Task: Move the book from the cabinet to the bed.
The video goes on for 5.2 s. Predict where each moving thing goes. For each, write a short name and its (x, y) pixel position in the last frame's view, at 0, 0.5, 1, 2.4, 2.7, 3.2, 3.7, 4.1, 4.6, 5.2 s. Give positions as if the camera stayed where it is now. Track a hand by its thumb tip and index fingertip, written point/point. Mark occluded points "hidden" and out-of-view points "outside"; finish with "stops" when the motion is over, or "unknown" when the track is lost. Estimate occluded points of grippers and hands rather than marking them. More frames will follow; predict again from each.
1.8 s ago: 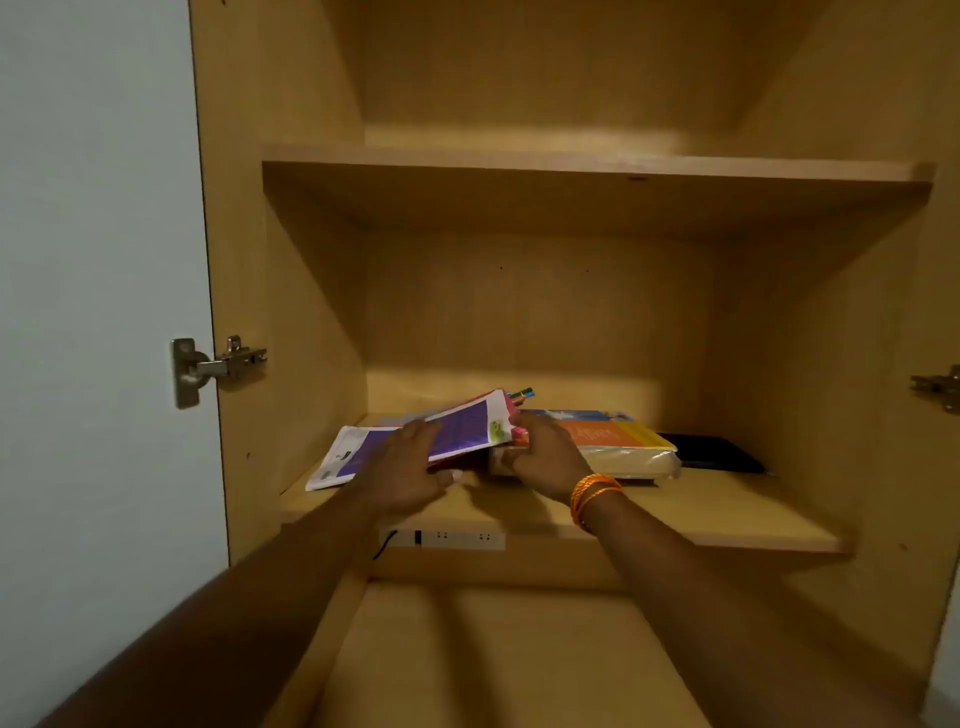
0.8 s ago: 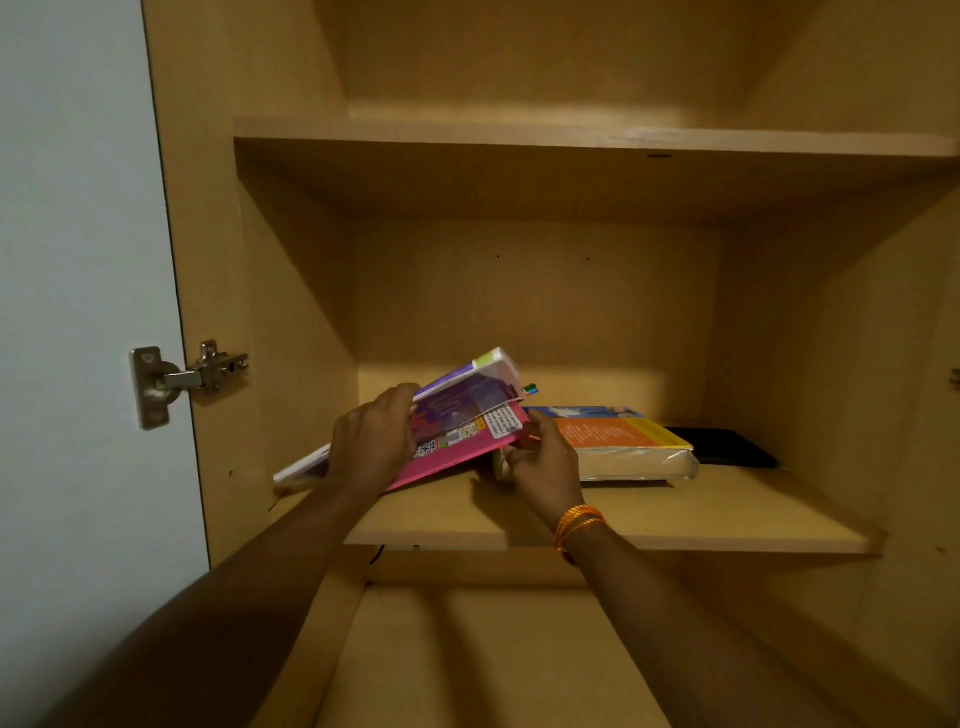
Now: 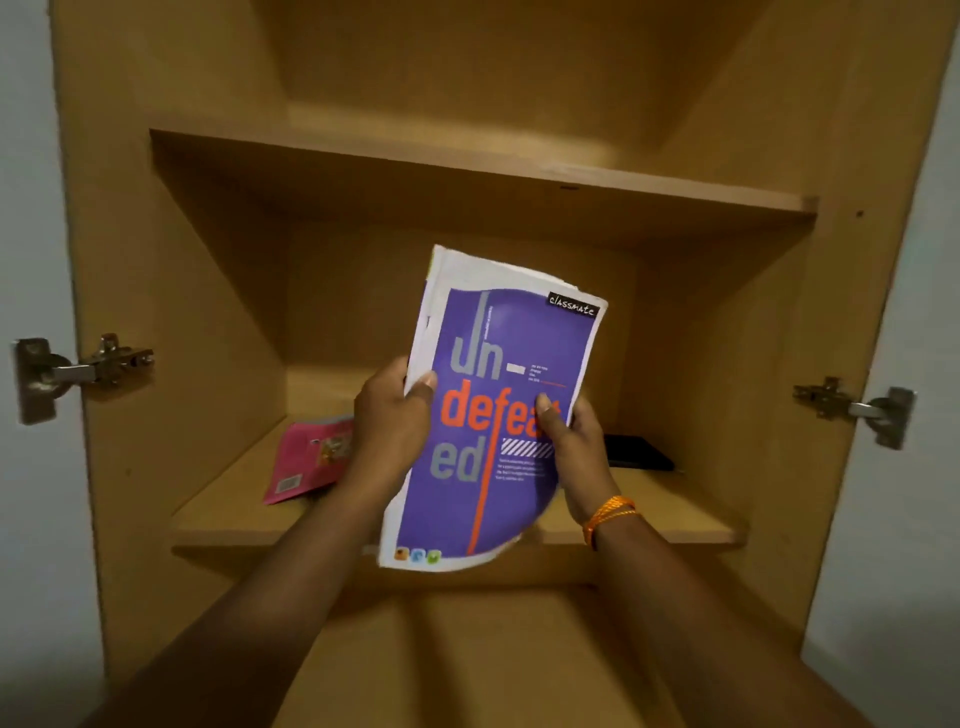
purple 'undefeated' notebook: (489, 408) (641, 513) outside hidden hidden hidden hidden hidden hidden hidden
left hand: (426, 365)/(437, 364) (572, 450)/(581, 443) outside unknown
right hand: (536, 400)/(542, 392) (728, 491)/(747, 475) outside unknown

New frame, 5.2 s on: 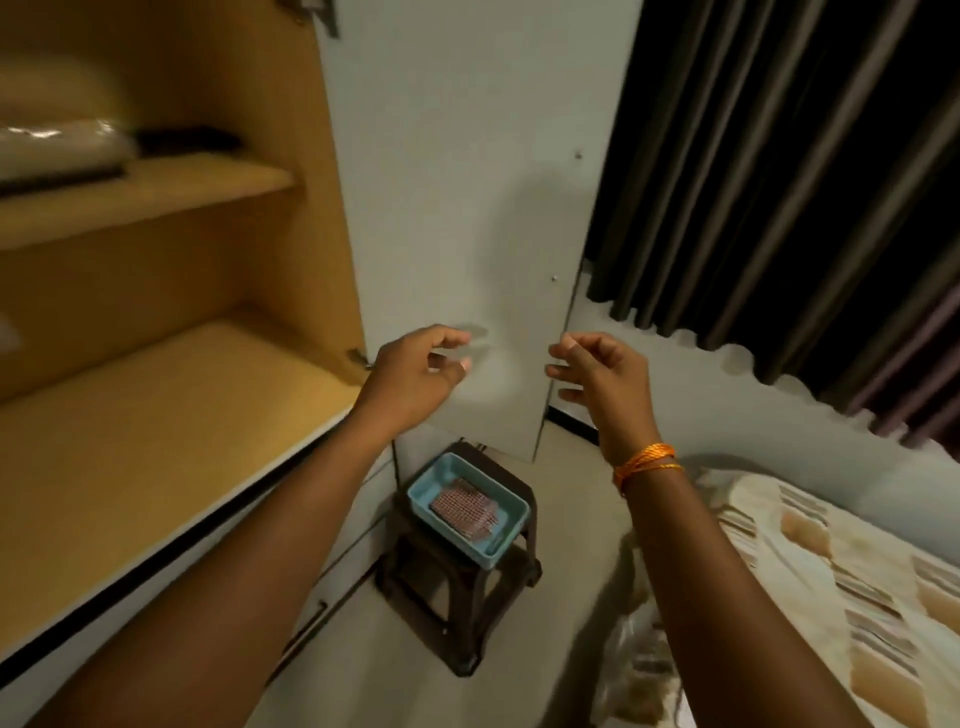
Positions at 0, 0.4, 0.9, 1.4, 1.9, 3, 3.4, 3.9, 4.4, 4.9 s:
pink elephant colouring book: hidden outside outside outside outside outside outside (69, 179) (390, 259) (755, 448)
left hand: (468, 362)/(472, 338) (229, 275)/(233, 252) outside outside outside outside outside outside (286, 330)/(298, 330) (568, 443)/(583, 444)
right hand: (568, 341)/(560, 343) (320, 232)/(315, 238) outside outside outside outside outside (189, 164)/(187, 143) (498, 256)/(489, 238) (888, 468)/(865, 466)

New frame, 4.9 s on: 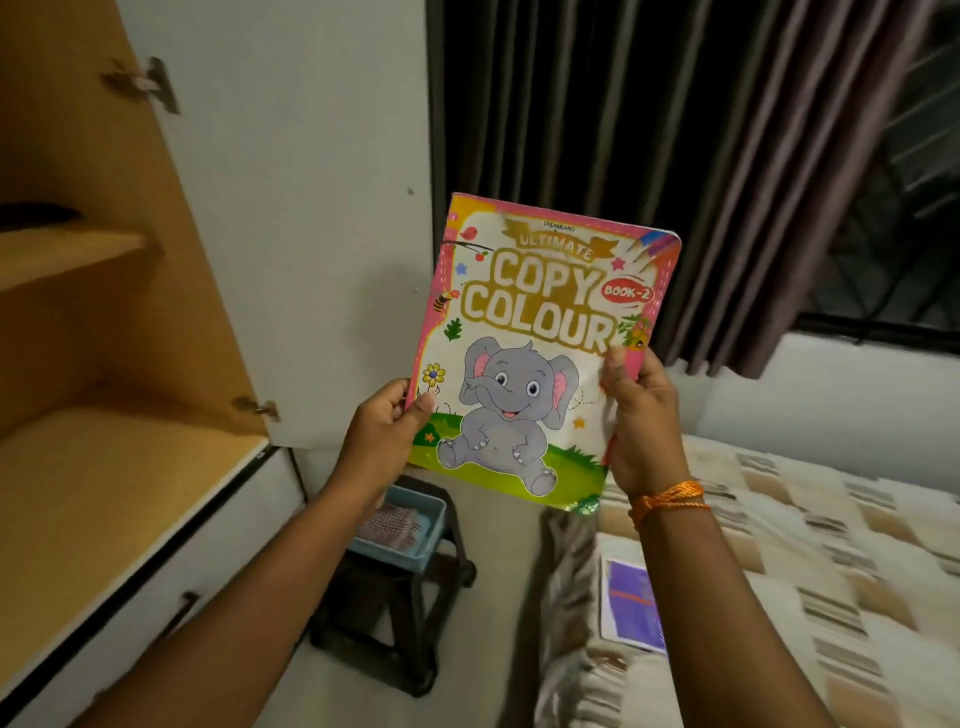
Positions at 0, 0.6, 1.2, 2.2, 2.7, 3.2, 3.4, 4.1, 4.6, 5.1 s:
pink elephant colouring book: (531, 351) (782, 458) (860, 561) (799, 665) (800, 663) (786, 652) (786, 652) (786, 652) (786, 652) hidden
left hand: (428, 395)/(440, 392) (666, 451)/(674, 458) (771, 501)/(776, 507) (750, 606)/(760, 599) (740, 613)/(762, 592) (777, 566)/(798, 550) (793, 541)/(810, 524) (742, 459)/(745, 429) (531, 359)/(532, 325) (201, 265)/(198, 238)
right hand: (605, 345)/(596, 348) (887, 483)/(867, 474) (915, 605)/(927, 586) (820, 700)/(826, 697) (833, 684)/(837, 693) (866, 613)/(862, 613) (879, 583)/(878, 582) (834, 478)/(843, 466) (623, 335)/(628, 318) (280, 230)/(281, 215)

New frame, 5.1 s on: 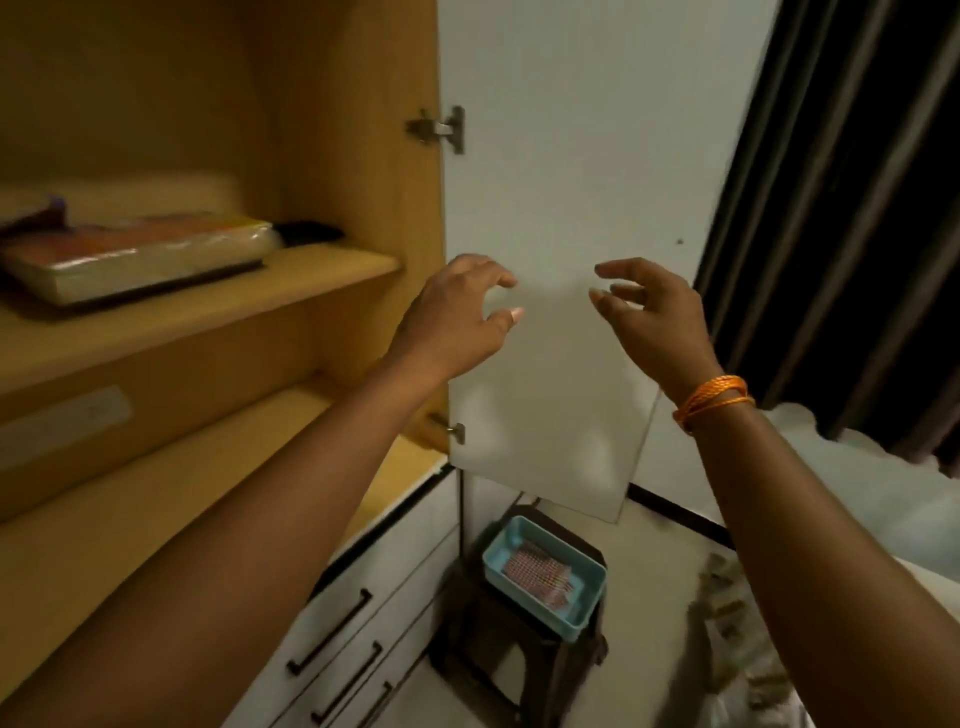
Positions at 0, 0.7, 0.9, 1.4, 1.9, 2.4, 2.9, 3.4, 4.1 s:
light blue Champion notebook: hidden outside outside outside outside outside outside outside (354, 188)
left hand: (515, 312)/(512, 284) (153, 222)/(153, 201) (71, 219)/(81, 197) outside outside outside outside outside (284, 200)/(285, 189)
right hand: (598, 286)/(597, 270) (213, 206)/(214, 196) (155, 203)/(149, 192) (41, 213)/(41, 189) (38, 238)/(50, 181) (23, 219)/(40, 189) outside/(40, 140) (65, 131)/(76, 133) (420, 180)/(434, 173)

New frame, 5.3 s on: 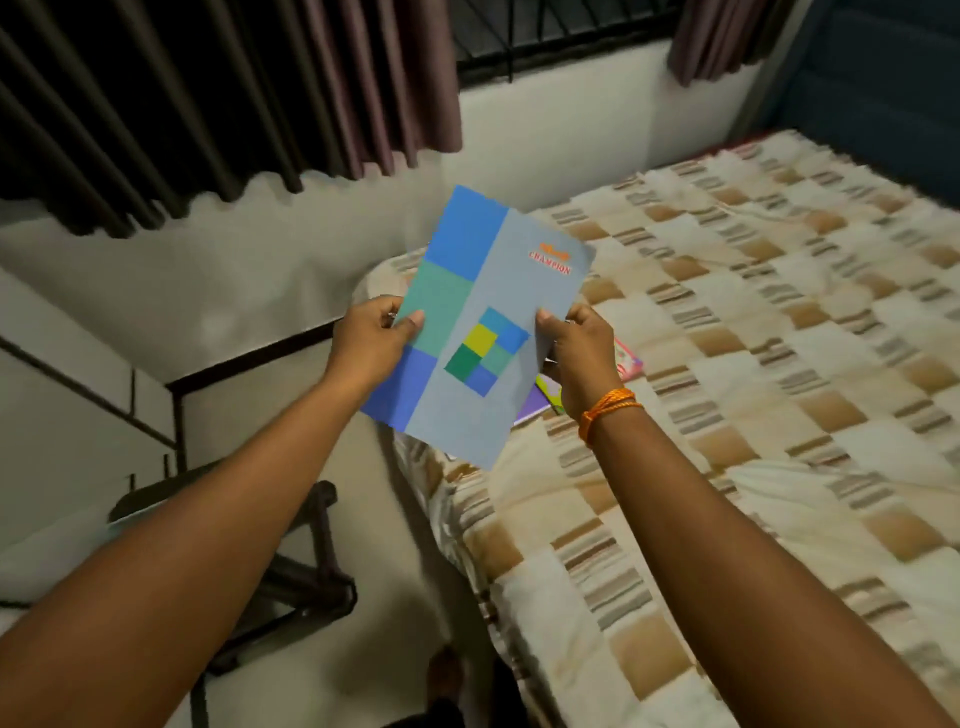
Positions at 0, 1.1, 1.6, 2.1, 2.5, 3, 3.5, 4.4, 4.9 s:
light blue Champion notebook: (477, 327) (520, 478) (505, 477) stops
left hand: (422, 314)/(424, 314) (502, 436)/(499, 435) (512, 424)/(509, 418) (480, 391)/(480, 385) (363, 391)/(363, 382) outside unknown
right hand: (537, 315)/(543, 319) (555, 473)/(557, 477) (553, 447)/(556, 453) (517, 395)/(518, 397) (445, 372)/(447, 368) outside/(6, 357) unknown

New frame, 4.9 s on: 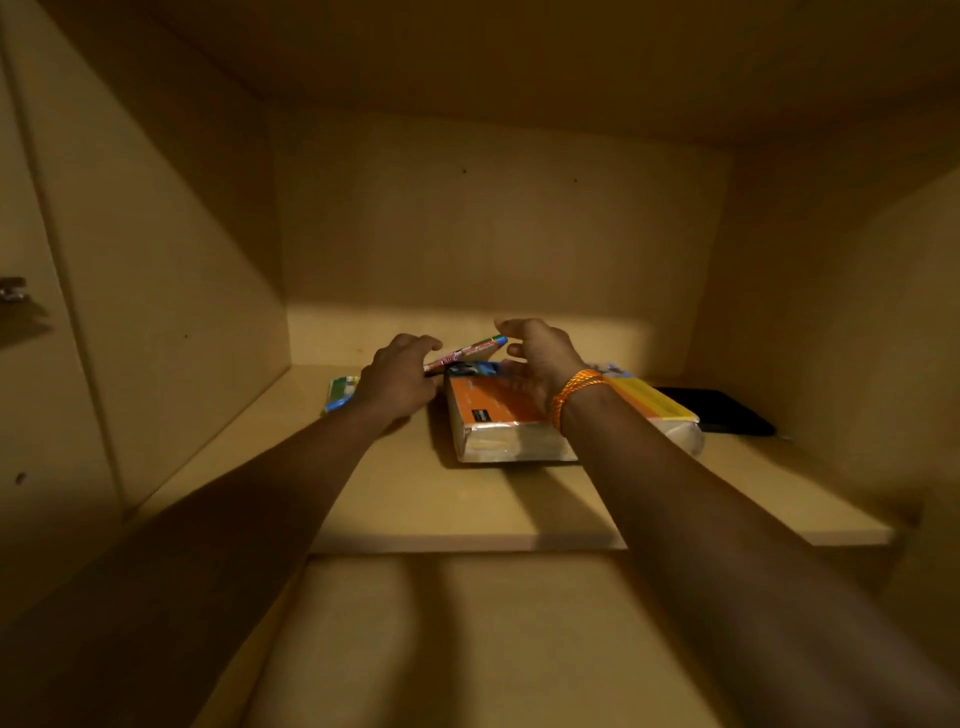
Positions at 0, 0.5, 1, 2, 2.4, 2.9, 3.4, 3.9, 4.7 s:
pink and purple notebook with cartoon girl: (429, 366) (425, 370) (407, 317) (521, 288) (706, 382) hidden hidden hidden hidden
left hand: (431, 384)/(439, 343) (424, 391)/(434, 354) (400, 338)/(414, 299) (475, 295)/(485, 268) (631, 382)/(636, 367) outside unknown
right hand: (496, 326)/(499, 333) (478, 334)/(482, 337) (508, 290)/(490, 287) (569, 275)/(573, 262) (785, 378)/(783, 377) unknown

